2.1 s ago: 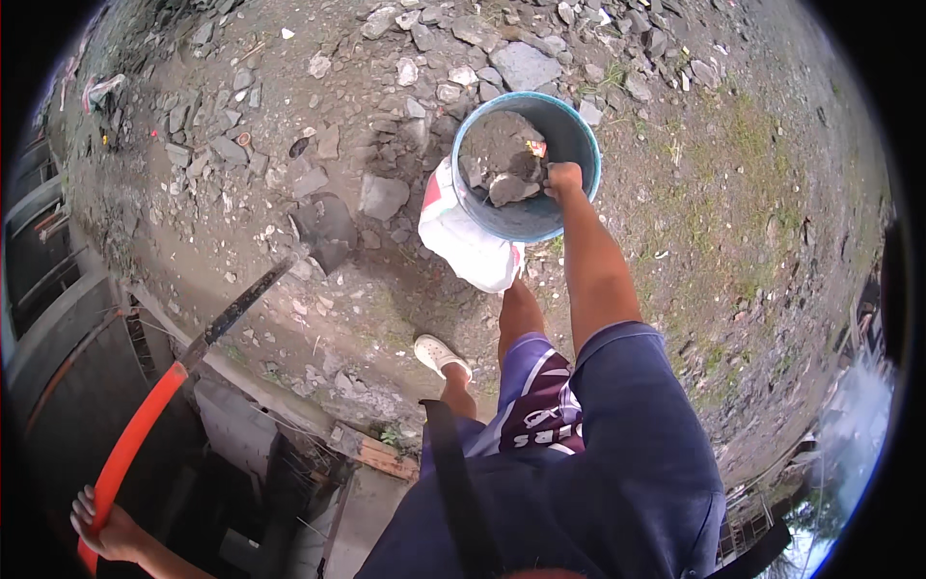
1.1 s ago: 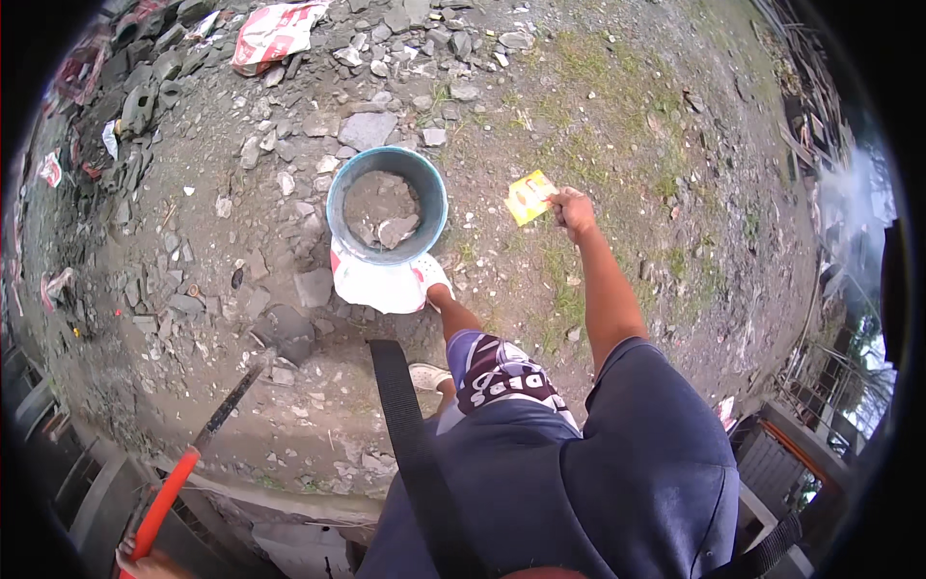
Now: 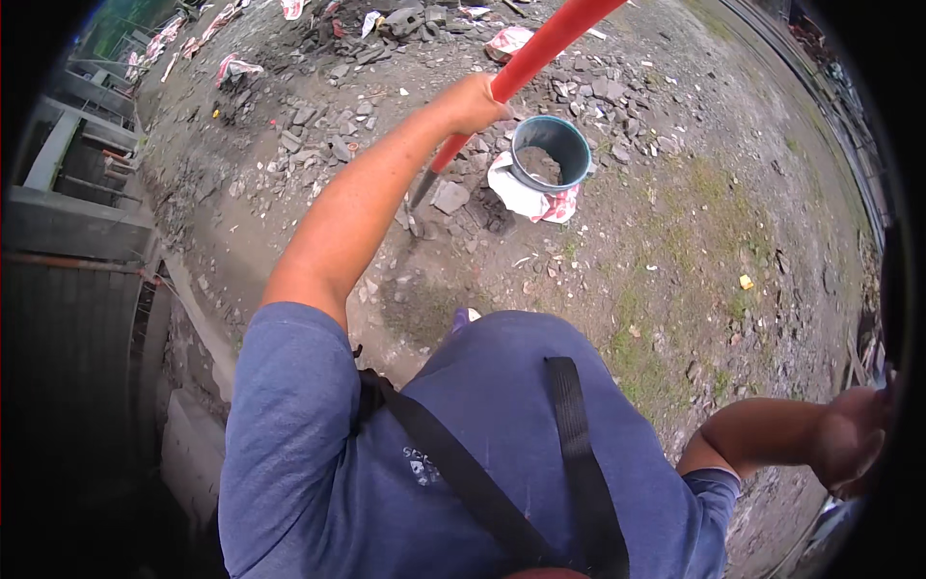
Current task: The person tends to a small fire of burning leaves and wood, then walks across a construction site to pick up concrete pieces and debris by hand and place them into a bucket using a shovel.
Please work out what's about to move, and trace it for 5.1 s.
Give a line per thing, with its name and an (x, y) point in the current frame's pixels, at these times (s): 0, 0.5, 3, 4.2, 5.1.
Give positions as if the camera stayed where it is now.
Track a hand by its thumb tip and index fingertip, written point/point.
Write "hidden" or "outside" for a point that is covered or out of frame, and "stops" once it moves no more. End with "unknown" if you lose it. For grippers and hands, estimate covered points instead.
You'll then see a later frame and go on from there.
shovel with orange handle: (438, 165) (611, 194) (557, 225) (603, 215) (686, 246)
left hand: (510, 115)/(495, 109) (601, 223)/(600, 204) (676, 232)/(667, 211) (794, 481)/(796, 477) (794, 488)/(796, 484)

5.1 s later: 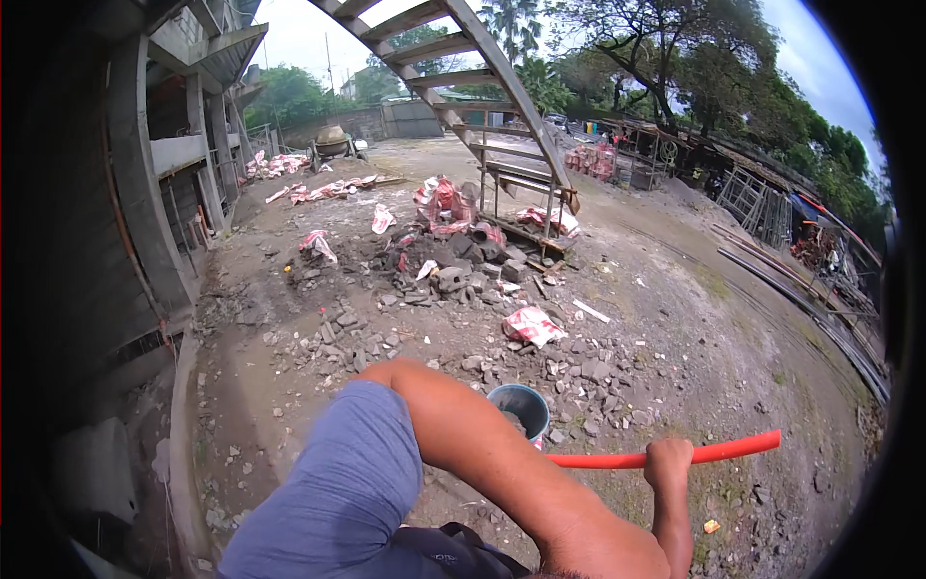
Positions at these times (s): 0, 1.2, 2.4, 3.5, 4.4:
shovel with orange handle: (561, 460) (731, 474) (454, 511) (443, 562) (507, 563)
flat grey concrete piece: (428, 426) (428, 426) (428, 426) (437, 430) (500, 371)
left hand: outside (630, 560)/(637, 553) (450, 495)/(450, 501) (449, 546)/(446, 547) (516, 527)/(513, 529)
right hand: (657, 460)/(656, 460) (665, 472)/(663, 472) outside outside outside

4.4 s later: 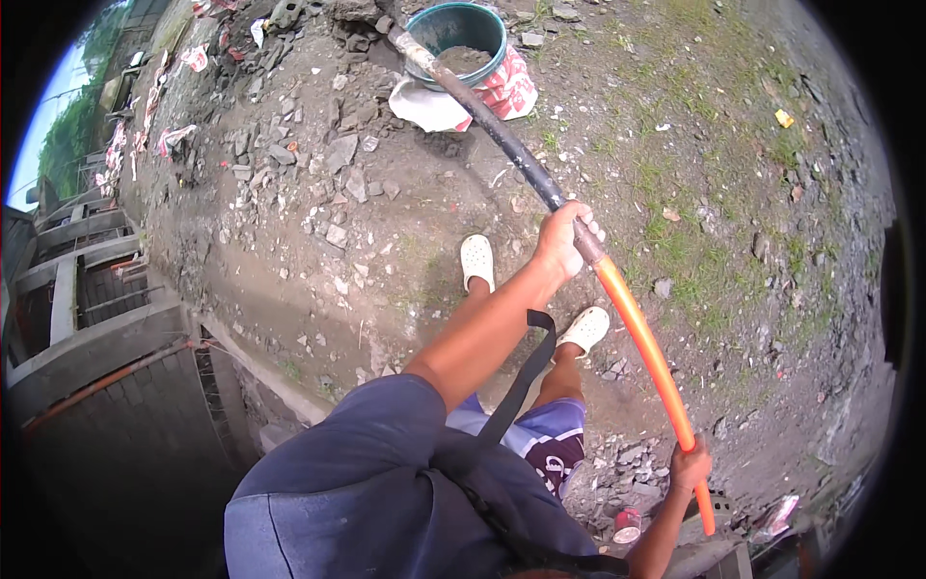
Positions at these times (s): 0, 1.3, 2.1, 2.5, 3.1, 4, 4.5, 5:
shovel with orange handle: (603, 266) (465, 259) (496, 254) (599, 242) (450, 160) (528, 290) (541, 320) (371, 281)
left hand: (580, 205)/(576, 211) (462, 234)/(458, 238) (465, 196)/(463, 200) (569, 164)/(570, 176) (395, 130)/(400, 143) (496, 251)/(495, 257) (511, 293)/(511, 296) (364, 260)/(365, 262)
right hand: (681, 440)/(687, 444) (577, 375)/(584, 378) (603, 410)/(614, 411) (665, 445)/(672, 450) (628, 247)/(632, 238) (613, 356)/(621, 352) (620, 371)/(628, 366) (418, 323)/(430, 320)

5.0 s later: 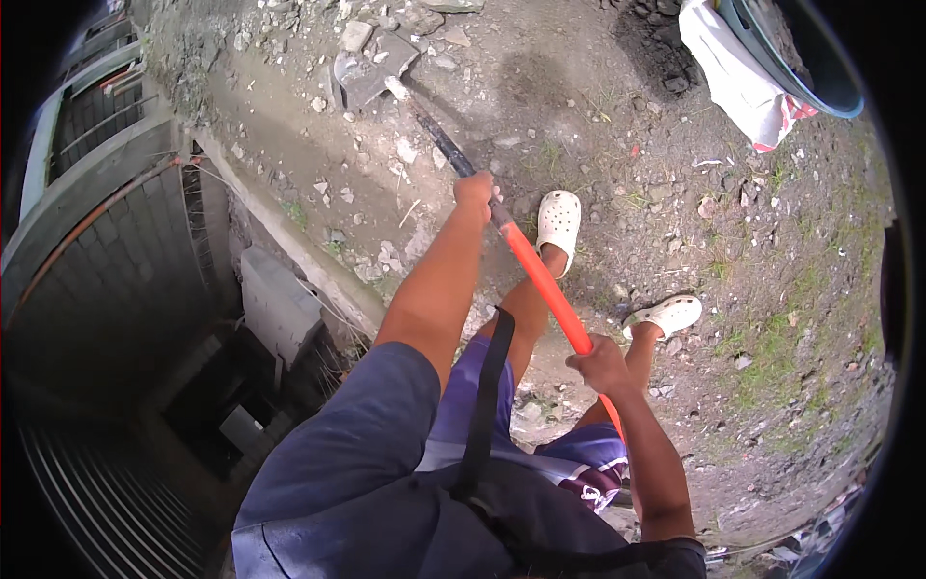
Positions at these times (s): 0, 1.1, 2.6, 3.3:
shovel with orange handle: (509, 230) (547, 197) (634, 415) (631, 262)
left hand: (494, 172)/(492, 174) (531, 136)/(520, 140) (652, 286)/(646, 279) (654, 128)/(651, 132)
right hand: (575, 361)/(587, 355) (592, 361)/(600, 356) (611, 507)/(615, 505) (606, 400)/(609, 396)

